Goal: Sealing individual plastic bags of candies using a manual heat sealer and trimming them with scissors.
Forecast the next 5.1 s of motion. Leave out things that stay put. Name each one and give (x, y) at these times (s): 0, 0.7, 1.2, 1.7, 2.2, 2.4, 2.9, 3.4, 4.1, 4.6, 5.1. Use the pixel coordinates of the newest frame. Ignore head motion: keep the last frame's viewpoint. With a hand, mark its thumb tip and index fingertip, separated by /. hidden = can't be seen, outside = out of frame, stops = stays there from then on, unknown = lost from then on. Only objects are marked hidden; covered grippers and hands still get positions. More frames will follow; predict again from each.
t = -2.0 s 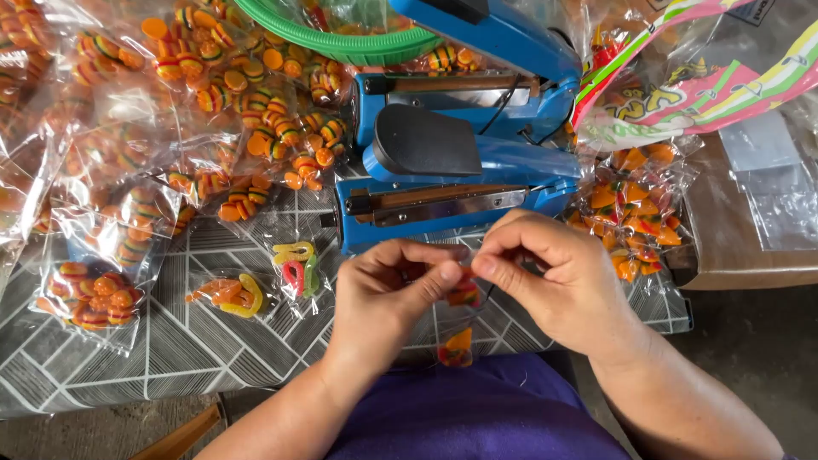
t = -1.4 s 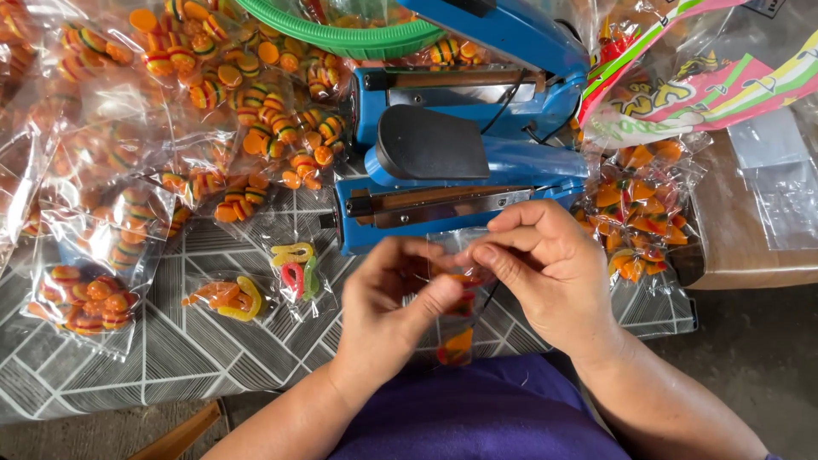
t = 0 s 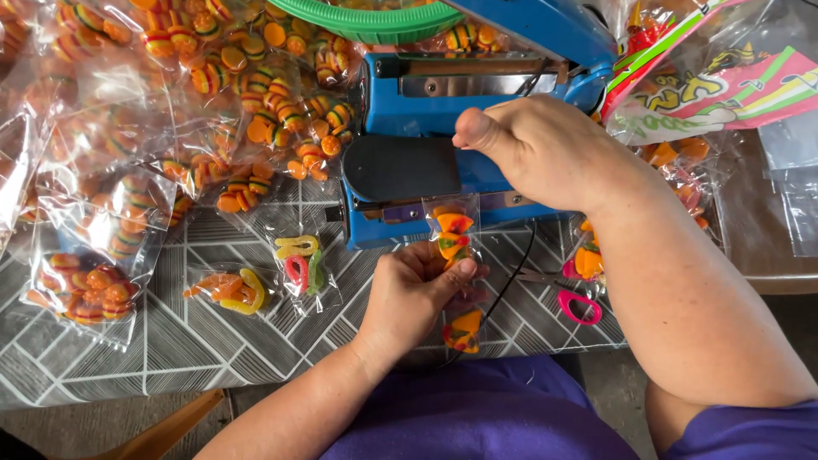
pink-handled scissors: (565, 286) (565, 286) (565, 286) (565, 286) (565, 286) (565, 286) (565, 286) (564, 286) (563, 286) (577, 307) (628, 296)
left hand: (472, 262)/(473, 263) (481, 276)/(474, 264) (483, 282)/(482, 270) (484, 285)/(477, 268) (486, 286)/(480, 270) (485, 286)/(482, 273) (483, 290)/(475, 261) (484, 288)/(475, 259) (474, 330)/(457, 269) (472, 326)/(451, 263) (467, 325)/(448, 263)
right hand: (460, 119)/(455, 145) (434, 132)/(482, 175) (436, 131)/(487, 176) (439, 130)/(482, 170) (441, 130)/(478, 168) (446, 127)/(477, 166) (586, 118)/(566, 104) (507, 243)/(482, 205) (591, 304)/(578, 267) (585, 320)/(569, 285) (629, 319)/(590, 275)

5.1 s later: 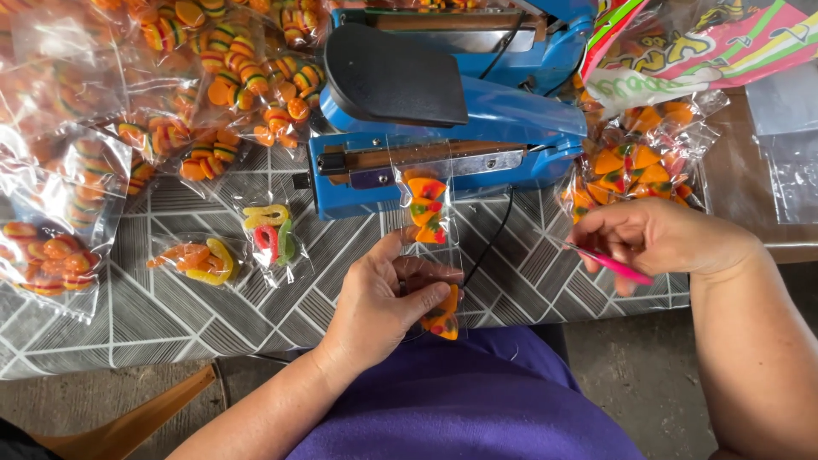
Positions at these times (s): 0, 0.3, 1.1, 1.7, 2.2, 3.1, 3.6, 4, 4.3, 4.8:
pink-handled scissors: (608, 262) (549, 273) (507, 260) (483, 263) (474, 264) (452, 239) stops
clear bag of orange pizza gummies: (435, 256) (434, 255) (433, 256) (433, 255) (434, 260) (429, 312) (426, 302) (414, 313) (453, 326) hidden
small clear packet of orange pizza gummies: hidden hidden hidden hidden hidden (431, 208) (429, 206) (456, 247) (622, 232) (638, 243)
left hand: (441, 289)/(424, 228) (441, 288)/(427, 231) (446, 284)/(438, 235) (447, 283)/(439, 237) (449, 285)/(433, 237) (446, 284)/(435, 235) (452, 273)/(435, 217) (434, 283)/(435, 225) (471, 298)/(472, 284) (672, 133)/(693, 118)
right hand: (609, 285)/(571, 242) (571, 317)/(522, 268) (522, 275)/(484, 267) (504, 300)/(466, 268) (491, 288)/(465, 270) (494, 215)/(475, 194) (439, 161)/(439, 151) (505, 230)/(496, 220) (695, 177)/(686, 178) (694, 171)/(690, 171)

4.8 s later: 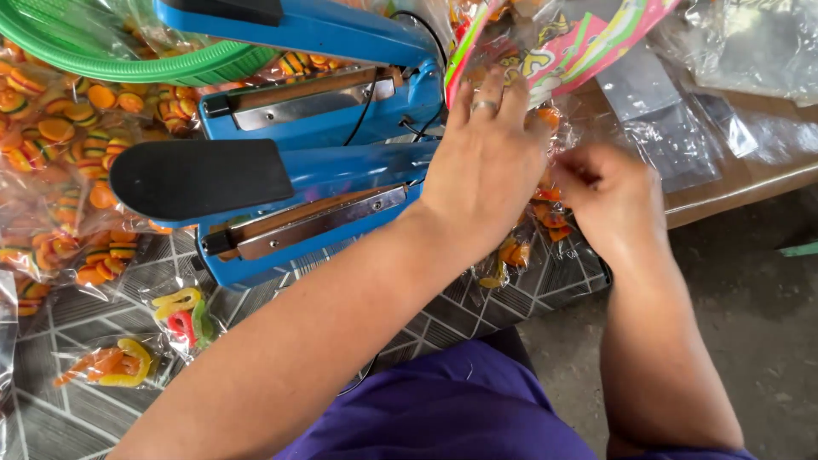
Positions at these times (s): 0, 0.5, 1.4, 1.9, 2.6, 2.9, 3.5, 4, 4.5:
blue heat sealer with black-tipped lever: (313, 199) (313, 199) (313, 199) (313, 199) (313, 199) (315, 207) (328, 211) stops
long clear bag with orange pizza gummies: (547, 160) (490, 207) (354, 336) (333, 289) (324, 243) (325, 243) stops
left hand: (520, 145)/(532, 130) (470, 255)/(478, 233) (354, 308)/(365, 321) (355, 308)/(360, 298) (330, 266)/(343, 269) (331, 266)/(348, 267) (338, 271)/(349, 267) (339, 271)/(351, 270) (339, 273)/(353, 273)
right hand: (557, 171)/(555, 171) (536, 156)/(540, 149) (362, 262)/(348, 242) (299, 257)/(253, 225) (358, 175)/(357, 178) (282, 143)/(372, 169) (305, 145)/(362, 180) stops

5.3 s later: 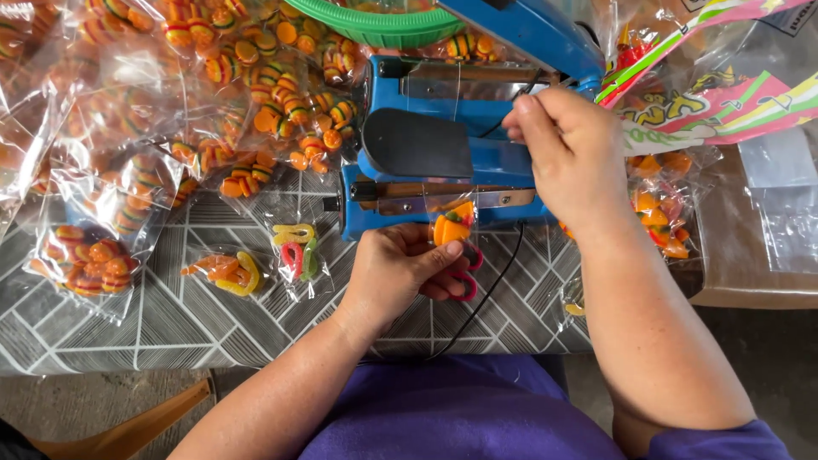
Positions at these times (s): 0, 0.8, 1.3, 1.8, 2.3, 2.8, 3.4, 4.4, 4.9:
long clear bag with orange pizza gummies: (451, 217) (451, 222) (453, 220) (452, 221) (456, 222) (464, 220) (456, 240) stops
left hand: (460, 244)/(452, 242) (458, 244)/(462, 244) (452, 235)/(460, 240) (437, 224)/(438, 209) (432, 178)/(447, 223) (442, 167)/(440, 220) (446, 224)/(453, 252) (446, 224)/(464, 237) (461, 238)/(470, 234)
right hand: (520, 98)/(505, 126) (485, 241)/(460, 180) (487, 211)/(475, 184) (473, 222)/(457, 229) (471, 225)/(457, 239) (475, 217)/(449, 230) (459, 256)/(444, 259) (453, 116)/(517, 165) (465, 119)/(486, 168)

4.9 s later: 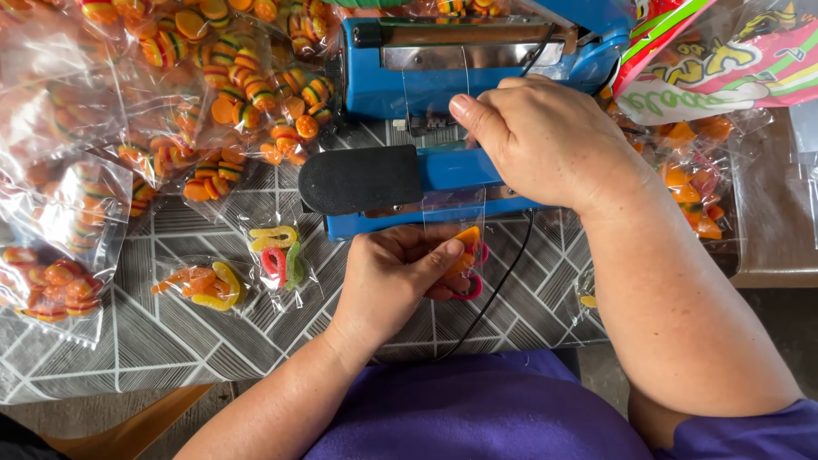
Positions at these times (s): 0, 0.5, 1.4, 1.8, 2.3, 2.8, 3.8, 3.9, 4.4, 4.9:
blue heat sealer with black-tipped lever: (454, 178) (452, 178) (465, 165) stops
long clear bag with orange pizza gummies: (458, 238) (458, 237) (460, 236) (465, 249) (464, 249) (479, 237) (462, 252) (464, 252) (465, 262) (438, 295)
left hand: (460, 241)/(471, 232) (459, 243)/(471, 233) (468, 251)/(463, 240) (459, 263)/(456, 220) (391, 250)/(424, 174) (449, 243)/(479, 175) (442, 226)/(460, 218) (446, 227)/(468, 200) (461, 232)/(447, 193) (408, 219)/(416, 214)
right hand: (459, 99)/(488, 154) (462, 102)/(501, 153) (554, 52)/(530, 99) (489, 252)/(470, 228) (478, 230)/(459, 240) (474, 231)/(458, 246) (478, 244)/(458, 243) (481, 244)/(454, 237) (479, 274)/(455, 255) (440, 330)/(437, 285)

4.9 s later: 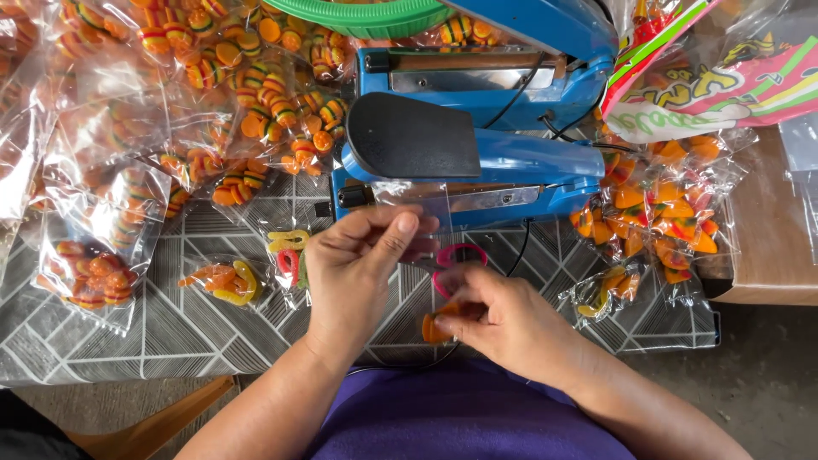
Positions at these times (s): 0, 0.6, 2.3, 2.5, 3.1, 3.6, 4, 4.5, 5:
long clear bag with orange pizza gummies: (437, 294) (446, 283) hidden hidden (435, 298) (433, 301) (430, 294) (426, 297) (416, 301)
bunch of loose orange pizza gummies: hidden hidden outside outside (512, 220) (487, 245) (480, 243) (477, 245) (469, 232)
left hand: (409, 220)/(417, 217) (467, 277)/(462, 264) unknown
right hand: (439, 329)/(438, 288) (465, 247)/(476, 260) outside outside (505, 241)/(489, 201) (484, 254)/(463, 237) (482, 252)/(466, 227) (477, 253)/(468, 236) (484, 224)/(478, 210)

